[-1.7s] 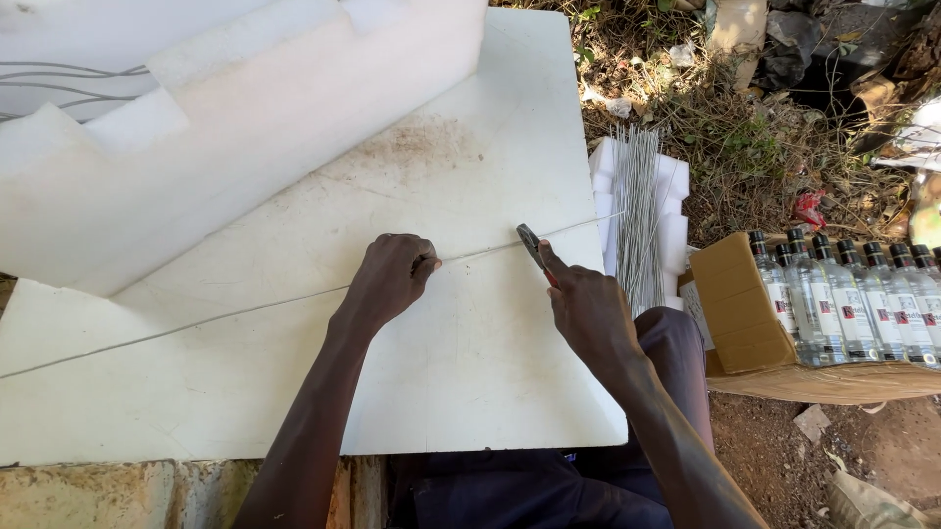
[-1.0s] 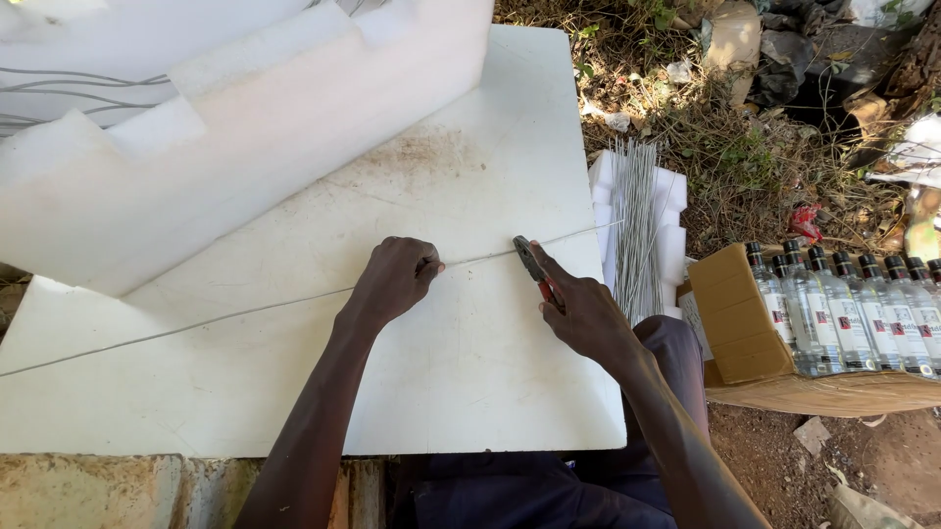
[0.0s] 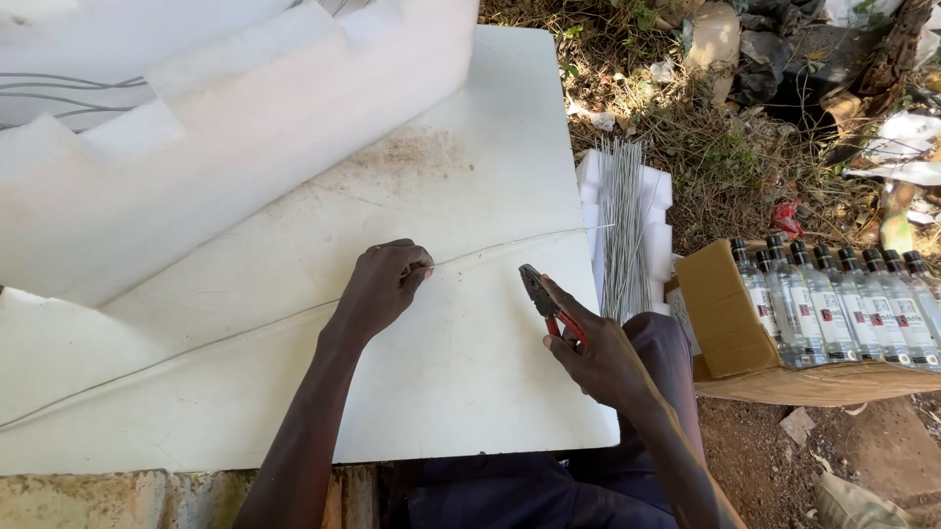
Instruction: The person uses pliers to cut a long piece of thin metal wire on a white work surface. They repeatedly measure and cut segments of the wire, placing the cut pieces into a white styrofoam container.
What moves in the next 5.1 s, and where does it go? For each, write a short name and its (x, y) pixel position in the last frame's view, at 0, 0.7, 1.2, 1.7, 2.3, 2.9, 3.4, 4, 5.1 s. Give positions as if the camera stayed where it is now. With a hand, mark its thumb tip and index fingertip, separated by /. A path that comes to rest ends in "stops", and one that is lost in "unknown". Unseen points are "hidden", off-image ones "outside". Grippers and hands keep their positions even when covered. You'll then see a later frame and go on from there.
red-handled pliers: (553, 312) (602, 243) (603, 255) (533, 280) (506, 286) (509, 284) (523, 290) (537, 265) (589, 272)
long thin metal wire: (309, 309) (314, 315) (317, 310) (314, 307) (334, 301) (342, 303) (347, 302) (338, 307) (334, 310)
left hand: (419, 272)/(427, 277) (421, 280)/(427, 283) (421, 277)/(427, 281) (422, 277)/(425, 281) (446, 271)/(450, 271) (401, 287)/(402, 281) (397, 291)/(400, 290) (397, 293)/(399, 296) (416, 287)/(419, 289)
right hand: (546, 346)/(533, 274) (598, 270)/(605, 205) (600, 277)/(597, 224) (543, 308)/(523, 255) (514, 311)/(501, 252) (514, 309)/(505, 252) (526, 315)/(521, 259) (544, 296)/(535, 236) (591, 292)/(578, 246)

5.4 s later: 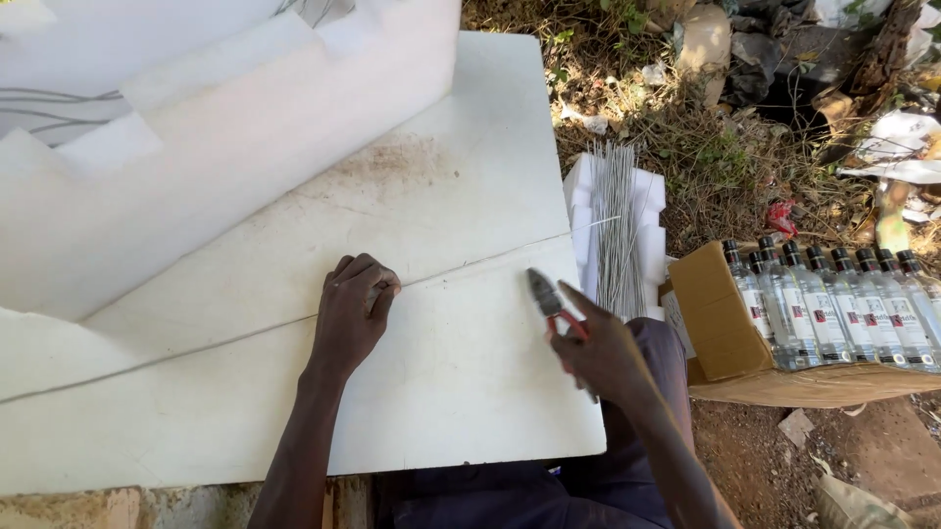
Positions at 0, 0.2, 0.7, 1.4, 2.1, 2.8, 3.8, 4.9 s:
red-handled pliers: (556, 316) (493, 321) stops
long thin metal wire: (309, 317) (302, 312) (396, 230) (684, 327) (707, 198) (768, 233) (716, 213) (684, 311)
left hand: (393, 289)/(396, 292) (384, 280)/(389, 285) (448, 247)/(437, 261) (687, 281)/(679, 276) outside (737, 109)/(765, 135) (666, 48)/(687, 52) (582, 151)/(576, 142)
right hand: (551, 351)/(550, 290) (508, 329)/(502, 294) (724, 311)/(714, 292) (688, 318)/(657, 312) (762, 415)/(759, 430) (771, 284)/(775, 240) (734, 329)/(726, 298) (702, 410)/(692, 421)

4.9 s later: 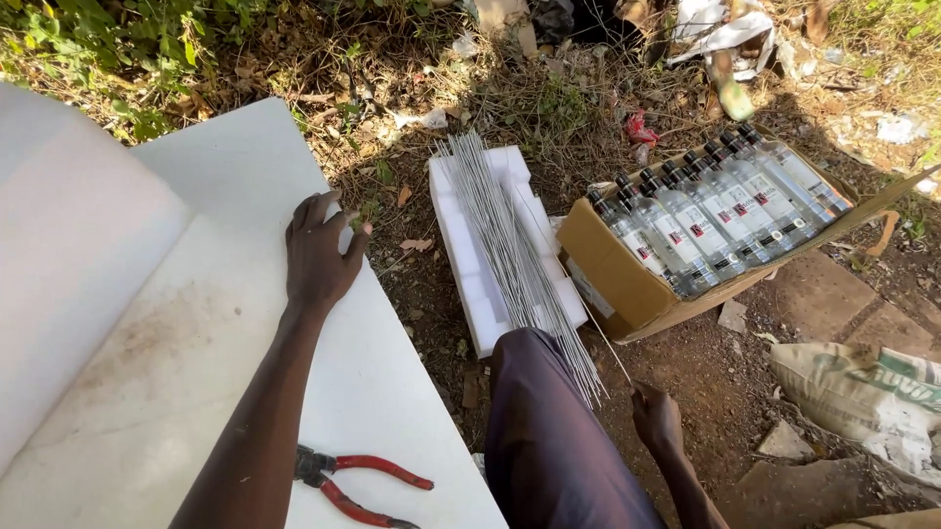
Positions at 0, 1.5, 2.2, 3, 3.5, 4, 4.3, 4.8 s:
long thin metal wire: (576, 297) (528, 252) hidden hidden hidden hidden hidden hidden
left hand: (363, 228)/(357, 215) (377, 225)/(366, 217) (422, 272)/(421, 252) outside outside outside outside/(539, 515) outside
right hand: (634, 391)/(629, 406) (546, 344)/(542, 338) (482, 286)/(465, 260) (507, 326)/(500, 310) (461, 309)/(464, 300) (444, 264)/(451, 262) (407, 270)/(413, 259) (314, 271)/(285, 238)

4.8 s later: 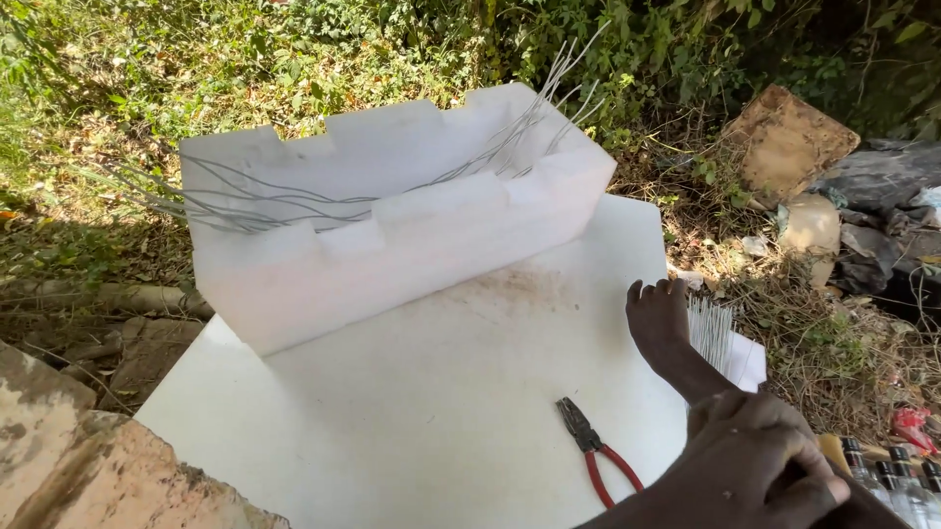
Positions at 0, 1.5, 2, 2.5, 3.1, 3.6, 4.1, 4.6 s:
wavy thin metal wire: hidden (388, 172) (407, 130) (462, 22) (738, 105) (614, 206) (576, 256) (576, 288)
left hand: (840, 495)/(827, 488) (389, 169)/(406, 178) (390, 141)/(404, 143) (459, 21)/(473, 34) (689, 63)/outside (523, 122)/(560, 142) (517, 160)/(530, 186) (479, 201)/(521, 216)
right hand: (646, 312)/(642, 282) (563, 364)/(569, 336) (570, 364)/(571, 338) (630, 332)/(643, 283) (761, 364)/(756, 323) (733, 430)/(730, 387) (705, 468)/(694, 409) (699, 488)/(694, 422)

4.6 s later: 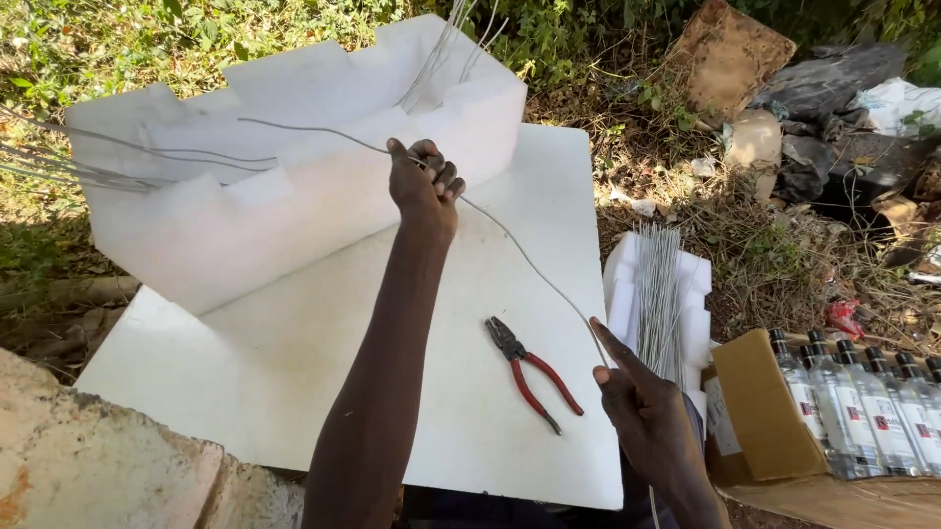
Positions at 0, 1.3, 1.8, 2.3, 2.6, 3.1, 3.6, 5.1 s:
wavy thin metal wire: (485, 215) (473, 254) (514, 233) (501, 263) (518, 233) (522, 233) (520, 221) (612, 229)
left hand: (390, 142)/(432, 152) (397, 163)/(432, 148) (429, 138)/(440, 155) (437, 148)/(433, 167) (435, 142)/(467, 157) (497, 188)/(514, 225) (490, 183)/(516, 208) (618, 242)/(643, 281)
right hand: (599, 376)/(598, 322) (576, 410)/(559, 356) unknown

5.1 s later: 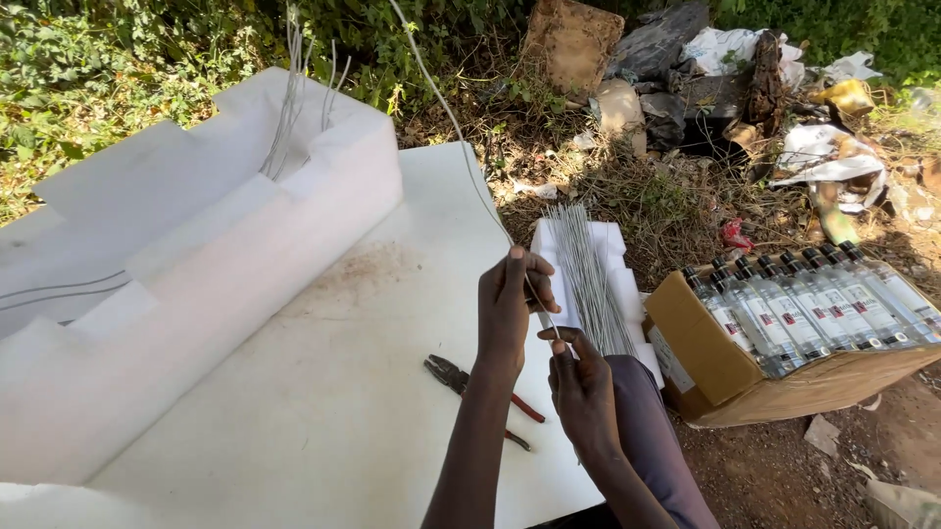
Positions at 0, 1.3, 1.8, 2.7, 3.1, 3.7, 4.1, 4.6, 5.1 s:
wavy thin metal wire: (504, 232) (519, 232) (505, 250) (494, 282) (494, 281) (501, 278) (487, 261) (397, 295) (303, 428)
left hand: (512, 244)/(547, 273) (531, 275)/(560, 303) (529, 281)/(557, 309) (511, 319)/(536, 355) (506, 318)/(530, 353) (513, 319)/(524, 358) (518, 310)/(539, 319) (450, 340)/(471, 334) (383, 380)/(410, 381)
right hand: (554, 341)/(537, 342) (552, 362)/(541, 383) (553, 364)/(545, 397) (534, 391)/(535, 415) (528, 391)/(546, 422) (525, 400)/(542, 432) (531, 385)/(543, 420) (557, 384)/(540, 364) (507, 319)/(501, 316)

